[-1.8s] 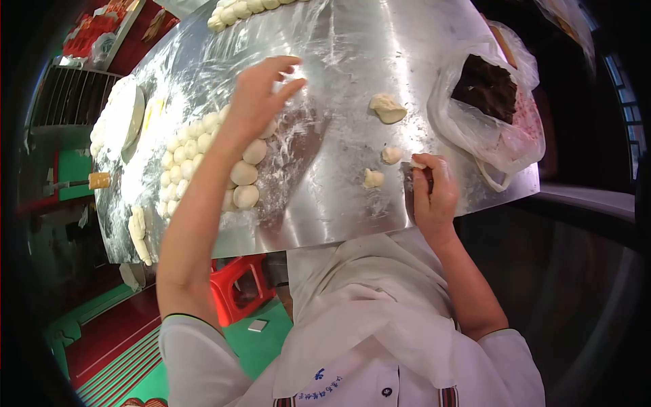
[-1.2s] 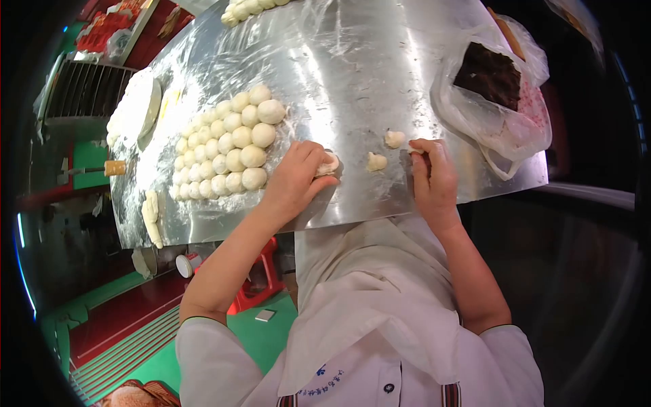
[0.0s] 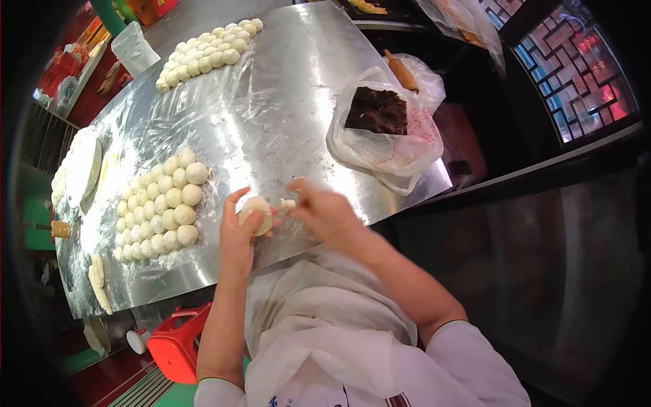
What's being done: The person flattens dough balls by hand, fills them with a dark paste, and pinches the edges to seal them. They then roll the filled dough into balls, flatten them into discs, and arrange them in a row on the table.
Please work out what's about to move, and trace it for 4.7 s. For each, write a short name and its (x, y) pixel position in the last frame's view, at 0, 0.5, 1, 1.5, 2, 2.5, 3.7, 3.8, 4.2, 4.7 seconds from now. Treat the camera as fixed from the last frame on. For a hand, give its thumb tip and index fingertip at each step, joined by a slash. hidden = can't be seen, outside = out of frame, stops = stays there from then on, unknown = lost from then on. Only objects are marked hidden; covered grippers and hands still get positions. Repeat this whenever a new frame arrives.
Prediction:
dough piece for a filled bun: (255, 216) (254, 219) (254, 220) (267, 211) (284, 192) (274, 204) (255, 214) (247, 221) (255, 216) (241, 221)
left hand: (260, 213)/(254, 198) (261, 216)/(261, 203) (262, 217)/(263, 204) (264, 204)/(275, 185) (287, 189)/(291, 174) (279, 196)/(282, 183) (245, 211)/(266, 197) (240, 214)/(266, 204) (233, 216)/(269, 225) (231, 204)/(260, 186)
right hand: (297, 211)/(295, 193) (402, 172)/(403, 170) (382, 137)/(388, 124) (396, 142)/(400, 130) (328, 187)/(319, 169) (402, 129)/(404, 121) (262, 221)/(246, 194) (249, 224)/(233, 205) (243, 221)/(242, 207) (236, 192)/(231, 152)

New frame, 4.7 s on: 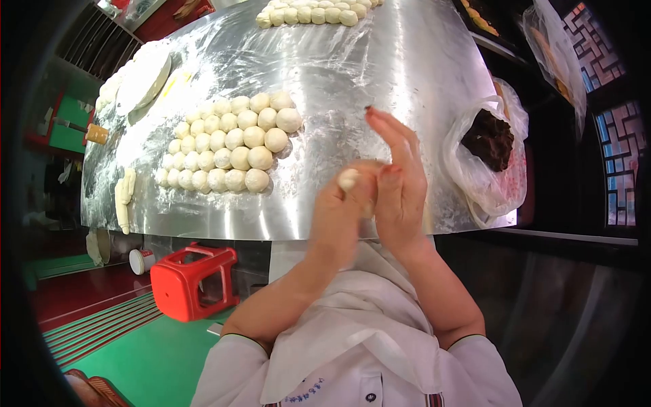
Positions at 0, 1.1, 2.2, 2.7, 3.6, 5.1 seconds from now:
dough piece for a filled bun: (360, 193) hidden (302, 103) stops
tiny dough nub: (348, 179) (413, 181) (345, 191) (336, 190) hidden (267, 187)
left hand: (359, 172)/(380, 163) (344, 118)/(341, 105) (337, 185)/(347, 173) (335, 195)/(340, 180) (332, 195)/(339, 186) (269, 188)/(277, 184)
right hand: (390, 166)/(380, 118) (415, 189)/(416, 176) (474, 157)/(480, 146) (471, 170)/(479, 166) (506, 150)/(506, 142) (504, 139)/(503, 133)

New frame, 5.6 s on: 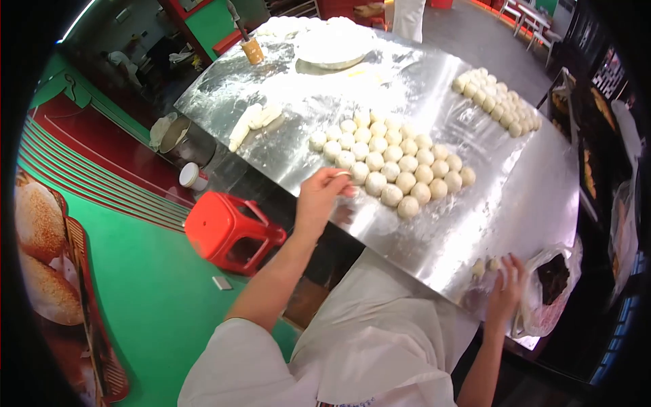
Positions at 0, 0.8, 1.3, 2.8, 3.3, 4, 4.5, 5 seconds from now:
tiny dough nub: (343, 175) (287, 148) (274, 137) hidden hidden hidden hidden hidden
left hand: (344, 179)/(347, 175) (290, 154)/(284, 145) (275, 143)/(271, 135) (318, 118)/(315, 133) stops
right hand: (502, 273)/(505, 260) (494, 268)/(505, 253) (492, 264)/(503, 255) (408, 99)/(406, 96) (355, 54)/(356, 56) (461, 147)/(457, 144) (472, 171)/(475, 168) (417, 137)/(449, 120)

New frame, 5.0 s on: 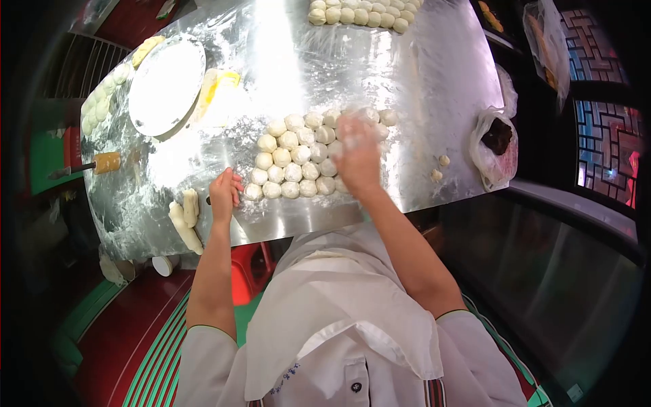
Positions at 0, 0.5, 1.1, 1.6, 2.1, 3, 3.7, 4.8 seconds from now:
batch of dough balls: (308, 156) (308, 156) (308, 156) (318, 153) (333, 65) stops
left hand: (228, 171)/(239, 181) (239, 202)/(236, 191) (245, 201)/(243, 191) (287, 190)/(254, 182) (297, 99)/(264, 94) (276, 188)/(280, 181) (330, 191)/(338, 192) (283, 190)/(290, 188)
right hand: (337, 145)/(357, 112) (375, 120)/(385, 106) (383, 148)/(391, 126) (340, 197)/(365, 162) (360, 99)/(384, 68) (366, 145)/(381, 114) (399, 157)/(399, 155) (430, 174)/(434, 165)

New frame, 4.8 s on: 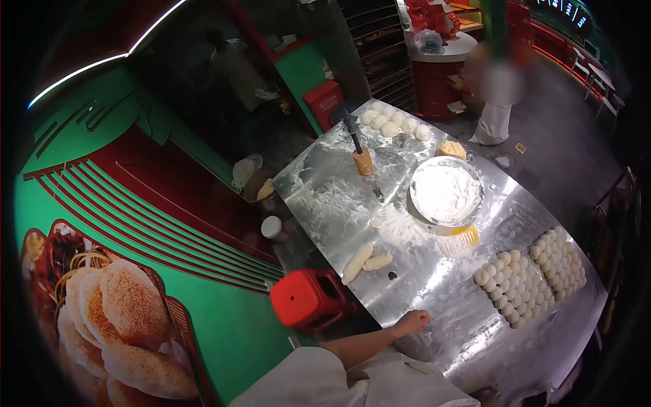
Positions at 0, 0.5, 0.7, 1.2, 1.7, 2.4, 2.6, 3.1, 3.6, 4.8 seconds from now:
batch of dough balls: (558, 263) (558, 263) (558, 263) (558, 263) (558, 263) (554, 268) stops
left hand: (427, 321)/(429, 323) (442, 315)/(439, 330) (404, 286)/(404, 298) (406, 277)/(410, 272) (529, 240)/(530, 232) (565, 257)/(570, 243) (558, 260)/(566, 250) (546, 269)/(549, 277) (518, 316)/(517, 317) unknown
right hand: (483, 393)/(490, 391) (467, 345)/(472, 337) (479, 354)/(481, 353) (497, 363)/(495, 368) (569, 315)/(571, 312) (570, 262)/(574, 259) (564, 265)/(565, 264) (538, 291)/(554, 280) outside unknown

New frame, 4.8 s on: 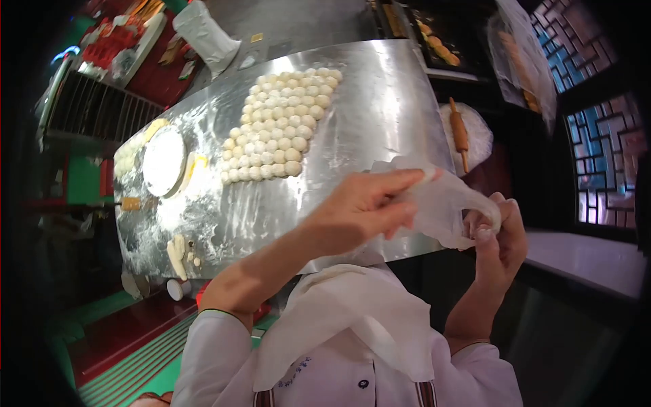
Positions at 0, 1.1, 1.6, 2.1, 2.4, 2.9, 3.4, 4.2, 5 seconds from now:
plastic bag of dark paste: (432, 203) (299, 230) (322, 210) (301, 215) (323, 210) (304, 214) (300, 221) (314, 215) (314, 218)
left hand: (413, 209)/(432, 176) (303, 209)/(312, 202) (319, 204)/(322, 196) (282, 176)/(297, 183) (270, 185)/(273, 189) (310, 193)/(318, 206) (320, 201)/(325, 163) (323, 202)/(322, 190) (324, 208)/(321, 199)
right hand: (478, 228)/(482, 229) (318, 203)/(312, 197) (319, 179)/(317, 194) (307, 207)/(288, 195) (369, 214)/(370, 215) (316, 192)/(316, 197) (305, 203)/(309, 195) (323, 198)/(328, 194) (318, 207)/(313, 202)

